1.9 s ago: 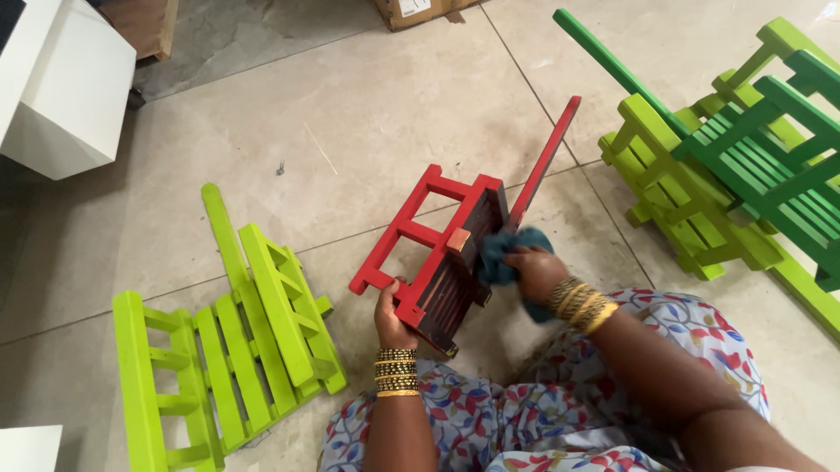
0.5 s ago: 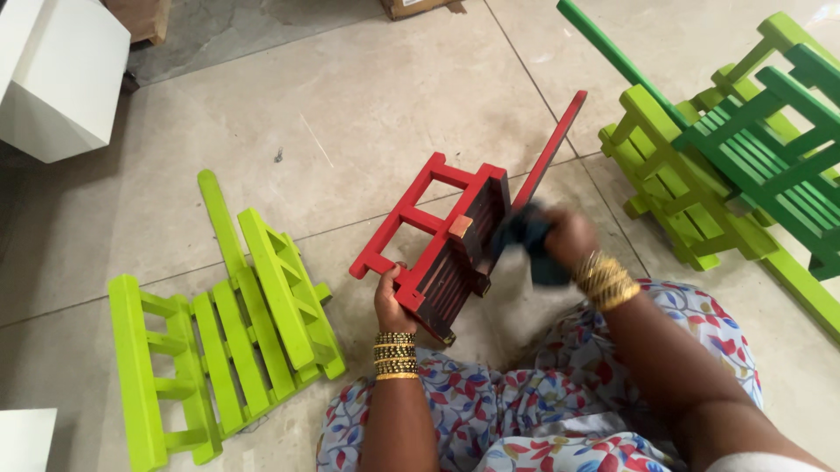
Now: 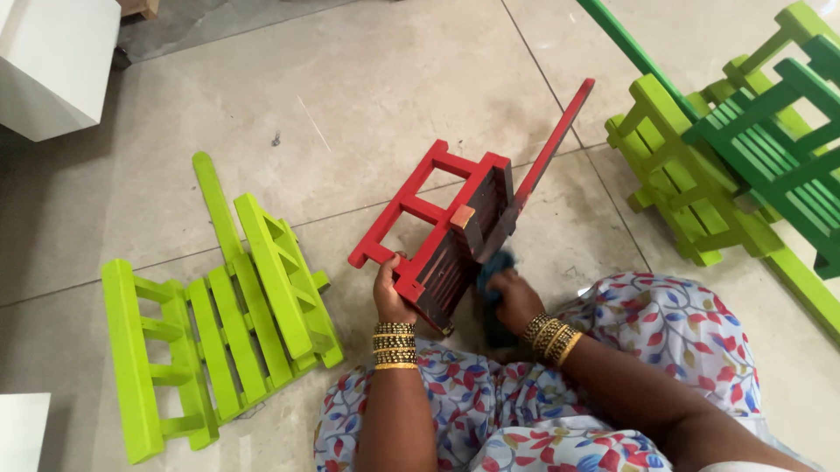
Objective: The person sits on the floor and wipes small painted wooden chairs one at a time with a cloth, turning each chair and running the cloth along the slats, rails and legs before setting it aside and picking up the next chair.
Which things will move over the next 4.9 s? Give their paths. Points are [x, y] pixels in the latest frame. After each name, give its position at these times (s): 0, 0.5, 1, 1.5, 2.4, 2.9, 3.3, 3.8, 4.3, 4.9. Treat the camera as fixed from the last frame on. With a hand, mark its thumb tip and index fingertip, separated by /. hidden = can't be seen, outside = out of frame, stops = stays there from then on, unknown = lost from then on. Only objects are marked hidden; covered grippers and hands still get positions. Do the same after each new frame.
small red wooden chair: [444, 236] [445, 232] [444, 226] [446, 240] [407, 248] [400, 238] stops
dark teal cloth: [496, 286] [443, 278] [440, 271] [482, 315] [533, 243] [519, 192] [597, 147] [478, 261] [588, 147] [501, 232]
left hand: [392, 258]/[402, 256] [392, 259]/[403, 256] [392, 257]/[404, 253] [369, 285]/[374, 262] [363, 288]/[326, 260] [352, 279]/[327, 258] [351, 270]/[328, 256] [356, 280]/[331, 257] stops
right hand: [505, 305]/[491, 289] [459, 294]/[447, 280] [461, 282]/[450, 270] [489, 328]/[483, 319] [549, 260]/[545, 237] [534, 214]/[524, 192] [592, 155]/[601, 136] [493, 268]/[477, 245] [590, 150]/[606, 124] [502, 243]/[500, 218]

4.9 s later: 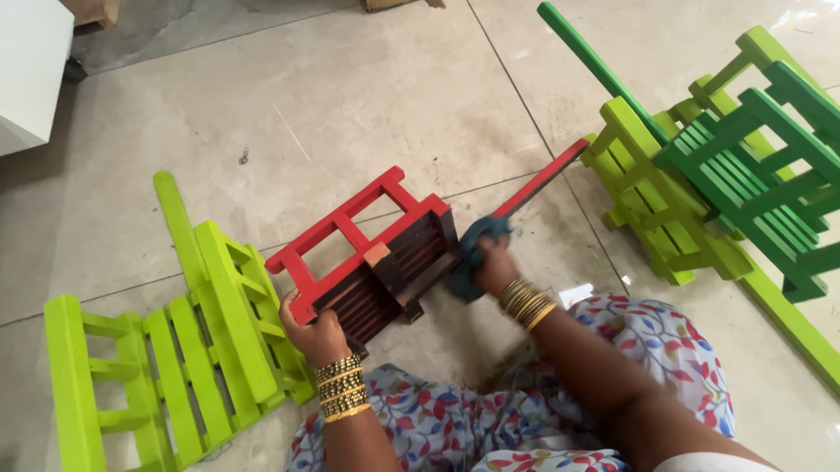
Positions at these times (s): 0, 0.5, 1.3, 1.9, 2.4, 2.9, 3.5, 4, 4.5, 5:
small red wooden chair: [374, 265] [382, 262] [441, 254] [439, 256] [419, 267] [421, 271] [434, 261] [504, 221] [552, 212] [548, 223]
dark teal cloth: [475, 254] [481, 326] [410, 270] [350, 286] [496, 242] [549, 324] [530, 334] [525, 375] [528, 396] [524, 386]
left hand: [324, 310]/[299, 289] [334, 308]/[306, 287] [386, 329]/[363, 307] [393, 324]/[364, 310] [385, 321]/[362, 302] [331, 283]/[367, 285] [387, 271]/[403, 260] [562, 230]/[544, 218] [569, 236]/[572, 219] [540, 248]/[523, 245]
right hand: [477, 265]/[474, 240] [490, 341]/[472, 323] [442, 300]/[419, 288] [378, 322]/[361, 302] [508, 268]/[501, 243] [558, 332]/[550, 315] [538, 340]/[526, 321] [518, 368]/[500, 339] [527, 391]/[492, 366] [527, 390]/[503, 368]

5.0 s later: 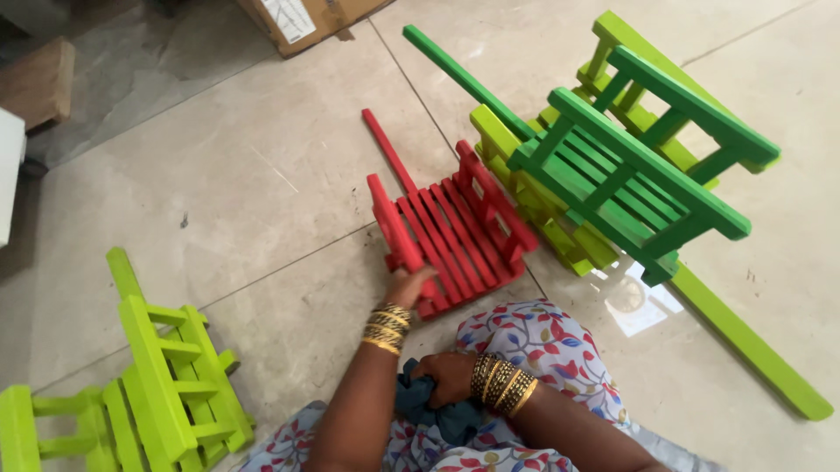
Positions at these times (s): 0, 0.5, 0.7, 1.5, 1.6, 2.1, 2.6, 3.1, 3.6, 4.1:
small red wooden chair: [449, 236] [470, 224] stops
small lime green wooden chair: [136, 409] [136, 409] [136, 409] [157, 416] [162, 412] [223, 352] [263, 305] [281, 293] stops
dark teal cloth: [433, 404] [451, 398] [461, 389] [464, 356] [464, 357] [451, 362] [443, 373] [437, 368] [366, 324] [356, 241]
left hand: [438, 263]/[431, 261] [463, 254]/[461, 259] [458, 247]/[454, 243] [222, 380]/[195, 387] [227, 383]/[197, 382] [297, 372]/[274, 357] [326, 352]/[309, 328] [350, 343]/[329, 317] [331, 365]/[310, 341] [344, 378]/[325, 356]
right hand: [433, 408]/[415, 389] [444, 396]/[416, 372] [456, 384]/[428, 362] [468, 356]/[450, 334] [469, 356]/[450, 336] [456, 364]/[434, 346] [446, 374]/[428, 352] [438, 371]/[420, 346] [372, 333]/[368, 301] [356, 256]/[353, 232]

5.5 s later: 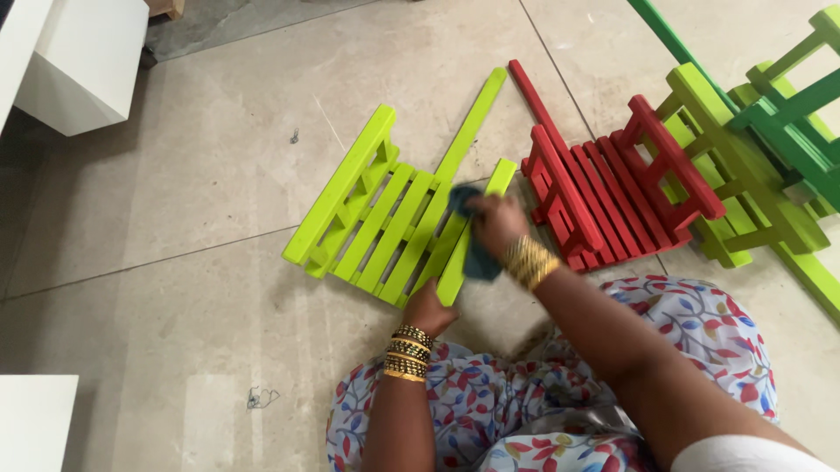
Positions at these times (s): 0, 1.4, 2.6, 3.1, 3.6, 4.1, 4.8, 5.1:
dark teal cloth: [471, 229] [461, 276] [460, 304] [463, 298] [465, 300] [466, 303] [466, 302] [458, 327]
left hand: [457, 310]/[441, 282] [461, 309]/[446, 283] [451, 277]/[445, 268] stops
right hand: [478, 220]/[469, 207] [468, 272]/[454, 261] [460, 270]/[465, 264] [466, 265]/[469, 261] [468, 266]/[470, 264] [464, 273]/[468, 272] [470, 273]/[473, 268] [454, 300]/[455, 289]

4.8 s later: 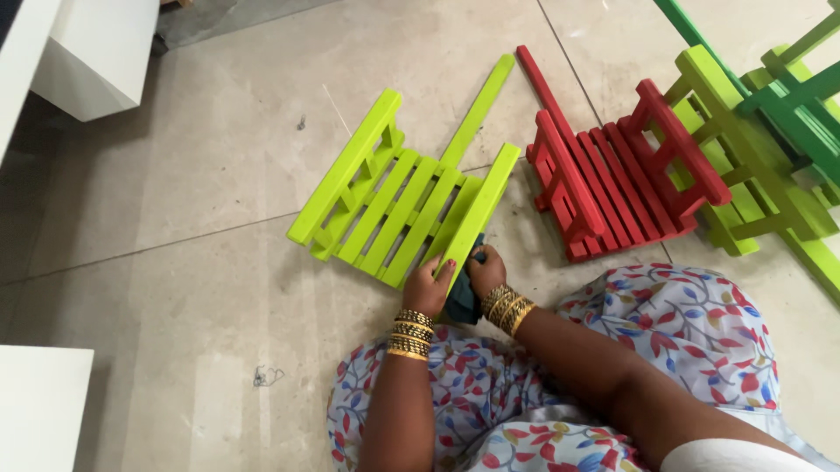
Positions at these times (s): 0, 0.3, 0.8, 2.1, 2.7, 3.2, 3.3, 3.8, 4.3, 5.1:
small lime green wooden chair: [402, 212] [402, 212] [395, 206] [386, 207] [387, 210] [389, 211] stops
dark teal cloth: [463, 288] [456, 313] [523, 308] [465, 238] [476, 250] [478, 267] [486, 289] [462, 285] [450, 279] [517, 290]
left hand: [454, 263]/[447, 255] [455, 263]/[445, 254] [421, 254]/[404, 236] [431, 246]/[410, 226] [444, 256]/[414, 243] [445, 262]/[418, 250] [446, 261]/[417, 246] [446, 263]/[416, 248] [445, 263]/[418, 247] [458, 252]/[431, 232]
right hand: [469, 259]/[472, 254] [452, 286]/[453, 275] [515, 288]/[521, 280] [472, 226]/[467, 212] [463, 215]/[459, 202] [479, 238]/[477, 230] [484, 249]/[483, 242] [431, 265]/[425, 251] [429, 311]/[419, 299] [508, 304]/[507, 265]

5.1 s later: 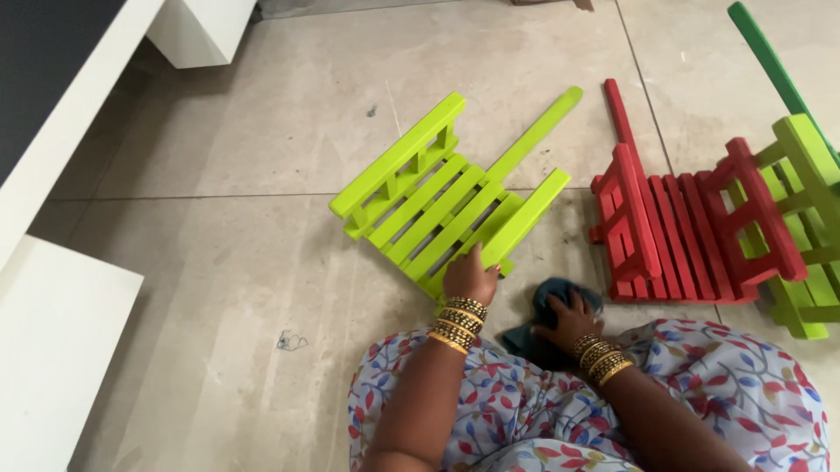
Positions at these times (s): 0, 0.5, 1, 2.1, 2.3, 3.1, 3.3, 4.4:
small lime green wooden chair: [442, 216] [444, 216] [457, 225] [492, 224] [492, 229] [491, 219] [487, 217] [484, 229]
dark teal cloth: [549, 319] [549, 321] [549, 320] [514, 275] [443, 272] [409, 149] [409, 158] [499, 263]
left hand: [500, 267]/[477, 241] [506, 271]/[479, 240] [415, 251]/[366, 228] [408, 236]/[434, 232] [392, 244]/[444, 220] [469, 266]/[441, 236] [464, 266]/[435, 238] [446, 256]/[429, 242]
right hand: [536, 331]/[544, 292] [535, 340]/[535, 293] [532, 342]/[537, 294] [532, 272]/[531, 250] [455, 274]/[459, 242] [402, 161]/[395, 134] [401, 170]/[393, 147] [500, 242]/[507, 222]

